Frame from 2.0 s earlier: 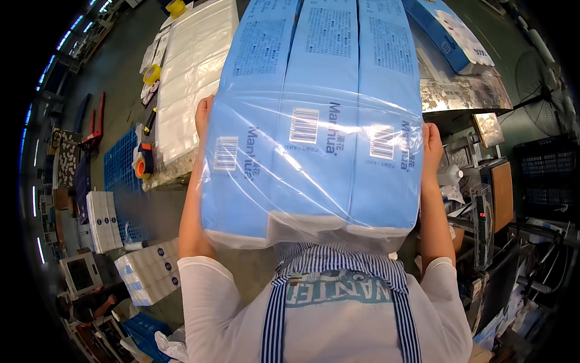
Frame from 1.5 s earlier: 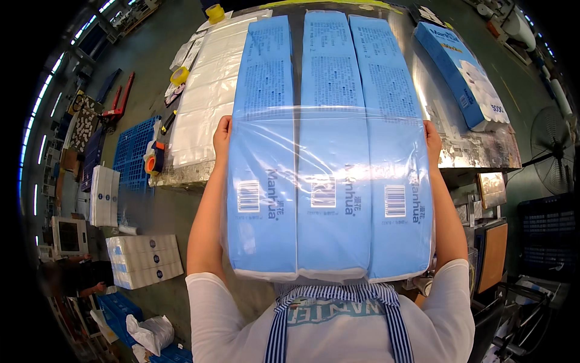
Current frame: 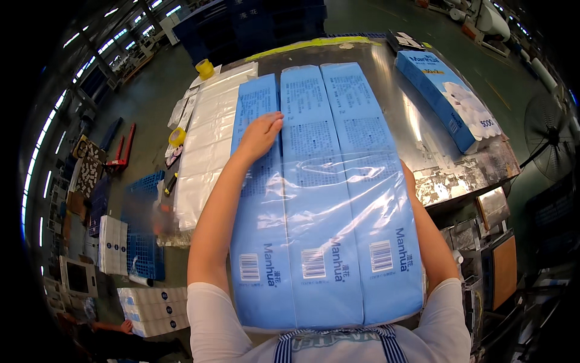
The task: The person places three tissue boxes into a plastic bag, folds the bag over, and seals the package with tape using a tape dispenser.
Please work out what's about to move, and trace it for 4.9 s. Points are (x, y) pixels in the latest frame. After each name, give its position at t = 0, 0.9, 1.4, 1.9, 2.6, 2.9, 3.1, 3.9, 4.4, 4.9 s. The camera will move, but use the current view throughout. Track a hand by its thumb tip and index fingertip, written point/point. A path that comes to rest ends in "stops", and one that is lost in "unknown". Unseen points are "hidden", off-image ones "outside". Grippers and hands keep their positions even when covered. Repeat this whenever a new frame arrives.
bundle of three blue tissue packs: (319, 186) (320, 201) (319, 197) (314, 214) (314, 205) (318, 208) (319, 209) (324, 223) (322, 226) (327, 249)
clear plastic bag: (324, 240) (329, 241) (326, 235) (321, 264) (316, 273) (314, 295) (322, 291) (329, 288) (330, 307) (332, 307)
left hand: (271, 122)/(273, 117) (276, 154)/(272, 138) (250, 178)/(245, 155) (243, 224)/(240, 197) (228, 221)/(239, 215) (236, 234)/(245, 226) (245, 237)/(242, 228) (261, 228)/(270, 233) (255, 242)/(264, 245) (254, 252)/(262, 255)
right hand: (391, 164)/(386, 165) (392, 157)/(388, 154) (398, 155)/(397, 149) (411, 191)/(410, 186) (417, 204)/(412, 205) (427, 226)/(421, 227) (424, 224)/(419, 227) (411, 212)/(415, 210) (413, 236)/(417, 237) (415, 248)/(409, 246)

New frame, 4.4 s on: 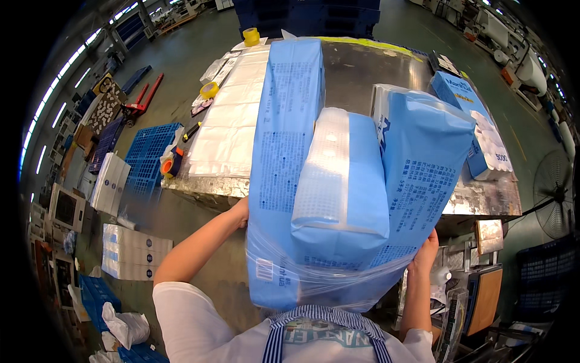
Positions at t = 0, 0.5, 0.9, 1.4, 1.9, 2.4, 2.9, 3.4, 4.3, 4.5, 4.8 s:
bundle of three blue tissue packs: (340, 195) (336, 219) (306, 244) (313, 251) (315, 253) (325, 249) (314, 264) (227, 277) (145, 308) (137, 308) (139, 306)
clear plastic bag: (326, 277) (325, 278) (318, 277) (314, 267) (314, 257) (326, 252) (311, 264) (224, 275) (146, 306) (137, 308) (138, 306)
left hand: (270, 196)/(276, 203) (266, 207)/(271, 214) (263, 240)/(270, 242) (260, 245)/(264, 246) (265, 253)/(261, 257) (272, 252)/(271, 260) (256, 286)/(265, 286) (198, 314)/(206, 318) (151, 346)/(156, 349) (144, 356)/(147, 359) (125, 344)/(126, 345)
right hand: (418, 228)/(422, 229) (417, 242)/(411, 238) (378, 263)/(383, 263) (376, 264)/(381, 261) (362, 260)/(375, 254) (378, 250)/(375, 254) (358, 256)/(360, 260) (243, 256)/(252, 256) (132, 266)/(137, 264) (122, 262)/(125, 259) (114, 241)/(117, 240)

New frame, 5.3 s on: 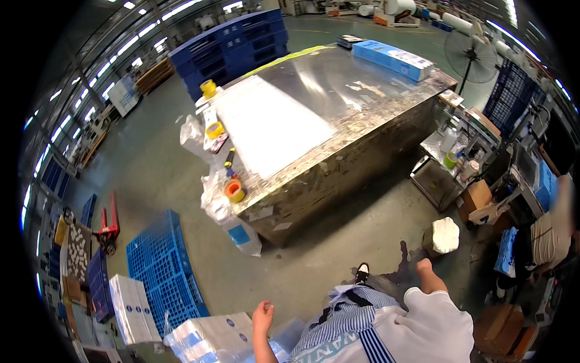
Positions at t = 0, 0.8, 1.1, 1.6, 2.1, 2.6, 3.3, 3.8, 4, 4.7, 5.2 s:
blue Manhua tissue pack: (546, 186) (546, 186) (546, 186) (451, 89) (442, 91) (443, 98) (431, 97) (375, 84) (361, 83) (361, 90) (379, 111)
left hand: (272, 308)/(268, 303) (364, 165)/(361, 166) (372, 117)/(370, 119) (389, 102)/(388, 104) (415, 97)/(407, 97) (404, 102)/(402, 108) (388, 97)/(390, 101) (359, 98)/(351, 101) (364, 107)/(360, 109) (379, 111)/(375, 113) (379, 140)/(384, 144)
right hand: (417, 266)/(418, 267) (411, 202)/(410, 205) (398, 135)/(398, 138) (439, 68)/(441, 69) (423, 77)/(426, 78) (458, 84)/(460, 82) (482, 103)/(485, 109) (425, 93)/(430, 99) (405, 82)/(407, 86) (389, 83)/(391, 87) (411, 98)/(413, 105)

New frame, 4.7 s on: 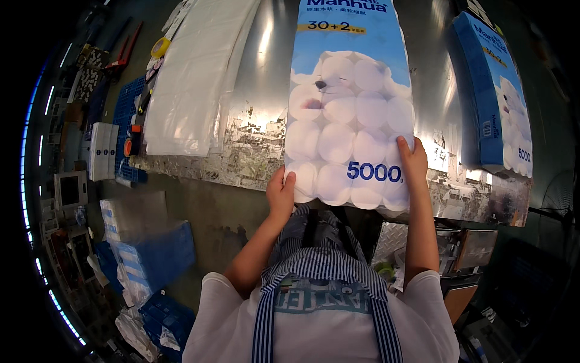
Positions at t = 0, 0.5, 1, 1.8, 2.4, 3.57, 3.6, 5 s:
blue Manhua tissue pack: (349, 95) (328, 159) (260, 159) (227, 108) (204, 150) stops
blue Manhua tissue pack: (498, 93) (498, 93) (498, 93) (498, 93) (498, 98) (470, 91) (469, 93) (377, 181)
left hand: (294, 176)/(292, 169) (270, 200)/(281, 204) (203, 194)/(218, 198) (191, 177)/(182, 149) (359, 101)/(353, 82) (415, 84)/(407, 74) (411, 88)/(404, 78) (292, 233)/(287, 227)
right hand: (402, 137)/(408, 139) (389, 204)/(387, 206) (335, 184)/(346, 179) (255, 122)/(267, 103) (504, 129)/(502, 128) (469, 151)/(473, 159) (468, 155)/(472, 163) (428, 210)/(417, 205)

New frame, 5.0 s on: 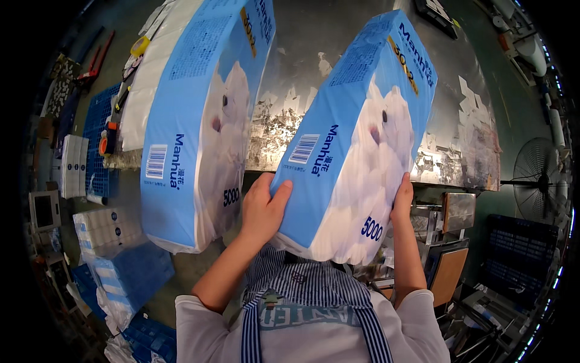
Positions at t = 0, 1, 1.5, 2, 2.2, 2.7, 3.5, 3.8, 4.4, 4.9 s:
blue Manhua tissue pack: (358, 145) (390, 167) (355, 150) (276, 116) (267, 119) (288, 125) hidden hidden hidden hidden
left hand: (290, 185)/(281, 186) (311, 192)/(310, 202) (283, 212)/(291, 218) (263, 218)/(267, 214) (230, 236)/(227, 227) (221, 218)/(192, 207) (172, 259)/(173, 255) (147, 270)/(150, 270) (119, 300)/(118, 300) (123, 303)/(124, 304)
right hand: (407, 173)/(396, 174) (455, 193)/(438, 177) (397, 146)/(384, 131) (304, 100)/(310, 81) (307, 131)/(310, 114) (318, 223)/(312, 216) (210, 208)/(211, 206) (155, 205)/(157, 203) (99, 259)/(94, 261) (97, 252)/(96, 247)

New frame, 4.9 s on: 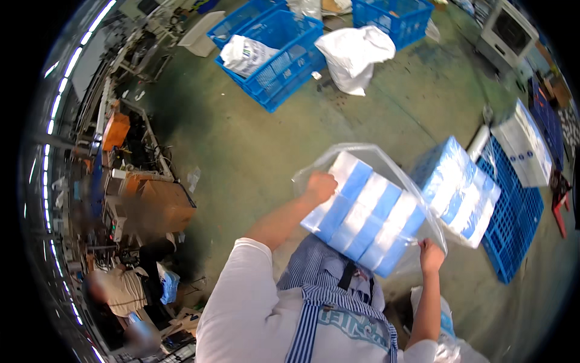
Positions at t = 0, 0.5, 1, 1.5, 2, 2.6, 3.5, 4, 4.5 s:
clear plastic bag: (370, 207) (362, 213) (362, 212) (361, 217) (358, 211) (356, 214) (364, 220) stops
orange and blue tape dispenser: outside outside outside outside outside outside (378, 208) (371, 213) (375, 210)
left hand: (332, 191)/(330, 189) (326, 182)/(322, 181) (379, 178)/(381, 177) (351, 224)/(353, 223) (347, 216)/(346, 211) (343, 216)/(347, 214) (360, 201)/(367, 192) (387, 196)/(386, 198) (394, 167)/(390, 166)
right hand: (421, 244)/(425, 247) (353, 235)/(358, 218) (348, 231)/(360, 211) (350, 221)/(372, 201) (419, 358)/(423, 361) outside (367, 220)/(373, 216) (362, 225)/(369, 219) (366, 223)/(369, 226)

